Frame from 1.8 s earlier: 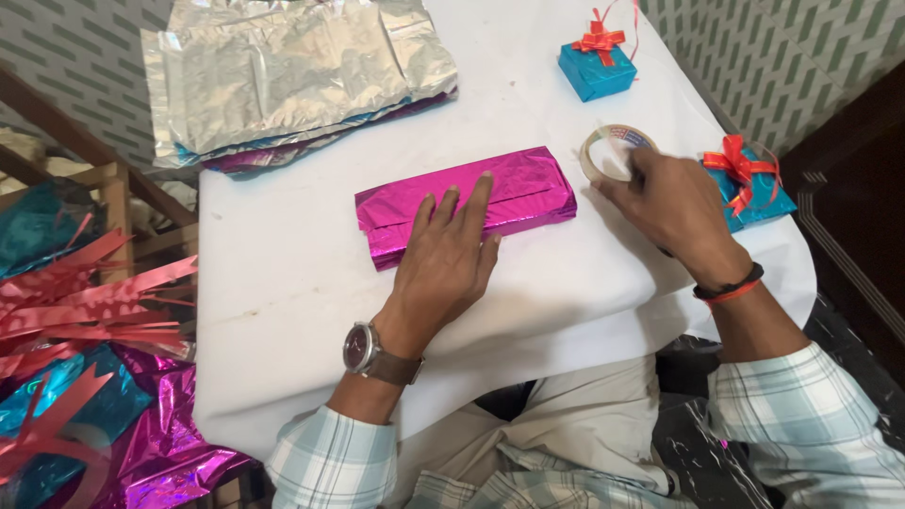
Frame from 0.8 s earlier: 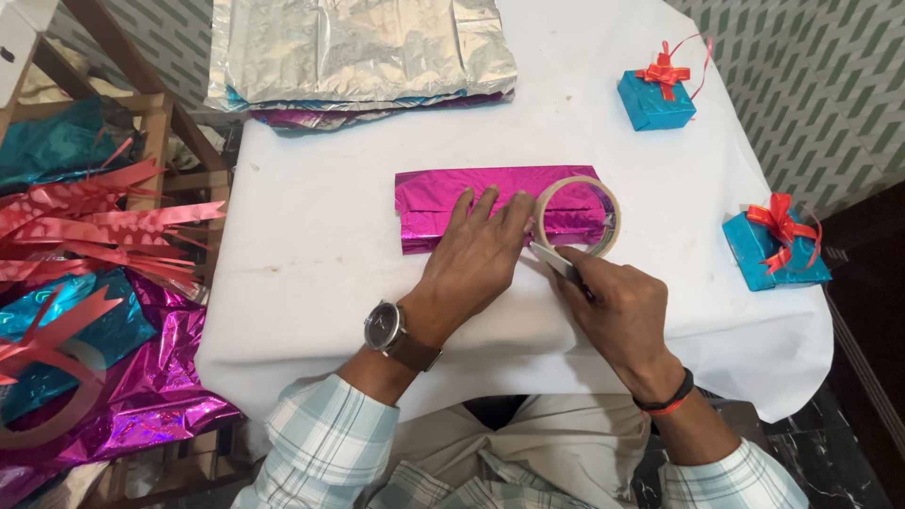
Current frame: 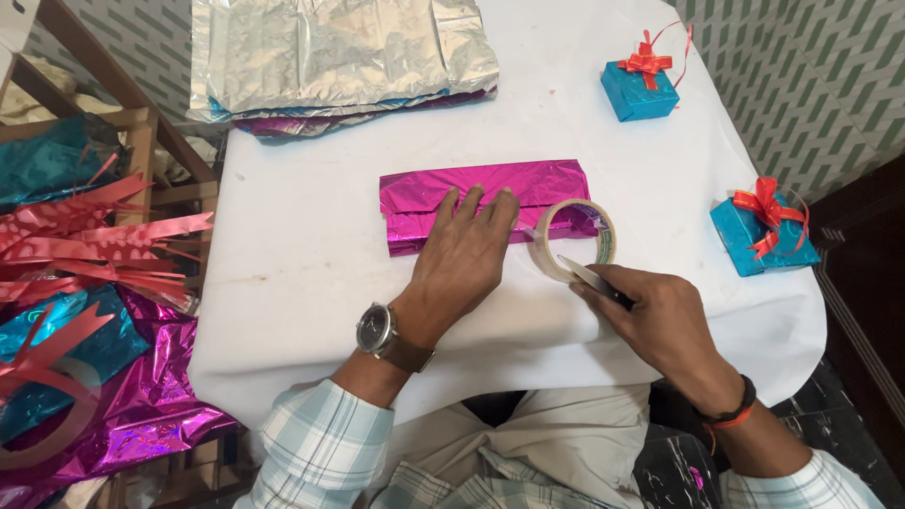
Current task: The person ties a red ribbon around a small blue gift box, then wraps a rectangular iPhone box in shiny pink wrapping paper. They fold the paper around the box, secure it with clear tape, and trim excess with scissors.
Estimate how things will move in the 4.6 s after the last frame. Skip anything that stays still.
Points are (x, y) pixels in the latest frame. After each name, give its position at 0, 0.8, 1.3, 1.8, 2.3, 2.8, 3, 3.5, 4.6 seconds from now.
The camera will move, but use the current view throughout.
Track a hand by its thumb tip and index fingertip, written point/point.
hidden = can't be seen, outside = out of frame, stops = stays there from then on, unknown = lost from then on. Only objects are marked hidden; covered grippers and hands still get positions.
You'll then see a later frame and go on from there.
black-handled scissors: (600, 284) (683, 266) (670, 239) (661, 224) (697, 263) (611, 332) (594, 324) (572, 300) (559, 312)
right hand: (579, 291)/(590, 270) (669, 235)/(645, 229) (691, 201)/(629, 204) (669, 250)/(646, 204) (710, 269)/(673, 235) (647, 333)/(580, 325) (628, 317)/(562, 322) (608, 292)/(542, 303) (574, 307)/(531, 311)

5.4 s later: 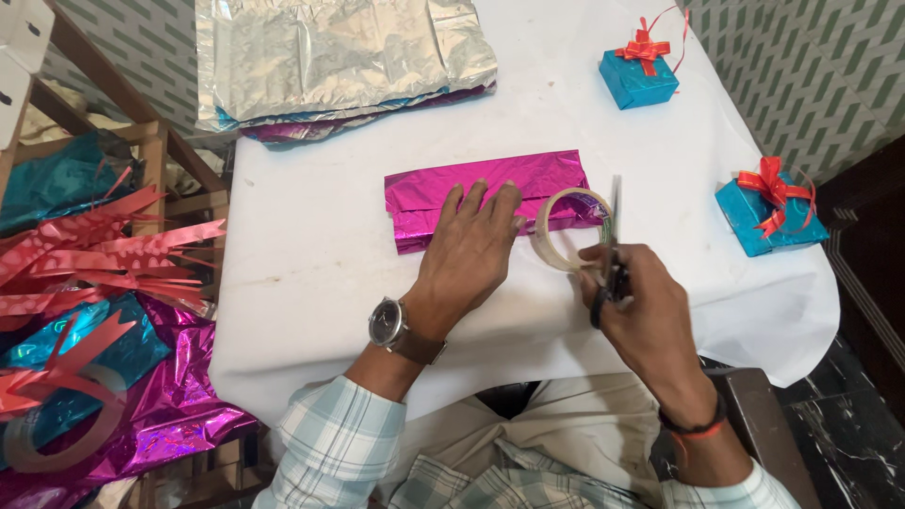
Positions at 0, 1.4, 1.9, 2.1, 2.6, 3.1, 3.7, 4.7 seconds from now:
clear tape roll: (574, 229) (655, 182) stops
black-handled scissors: (612, 262) (693, 205) (680, 206) stops
small piece of clear tape: (525, 225) (532, 230) (533, 227) (535, 228) (537, 231) (584, 204) (513, 190) (512, 190)
left hand: (519, 222)/(513, 190) (524, 230)/(507, 188) (526, 229)/(510, 189) (526, 231)/(509, 190) (527, 232)/(511, 190) (499, 229)/(510, 193) (510, 230)/(497, 171) (503, 238)/(486, 207)
right hand: (578, 278)/(600, 258) (678, 223)/(693, 188) (646, 239)/(648, 194) (552, 260)/(556, 212) (542, 242)/(542, 227) (603, 207)/(617, 179) (537, 192)/(541, 150) (521, 192)/(522, 182)

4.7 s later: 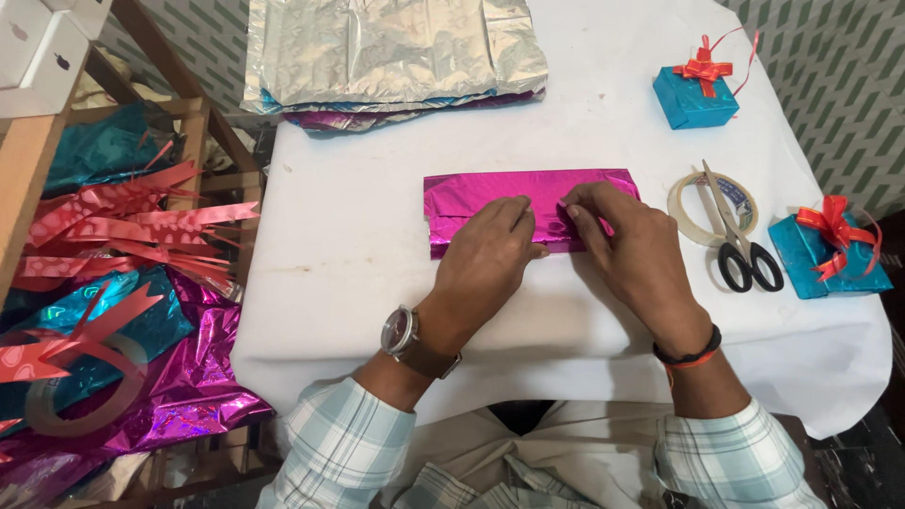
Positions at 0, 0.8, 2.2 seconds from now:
small piece of clear tape: (561, 206) (540, 212) hidden
left hand: (545, 254)/(530, 221) (543, 257)/(529, 222) (546, 254)/(532, 196)
right hand: (571, 209)/(572, 200) (554, 227)/(548, 206) (527, 282)/(536, 213)

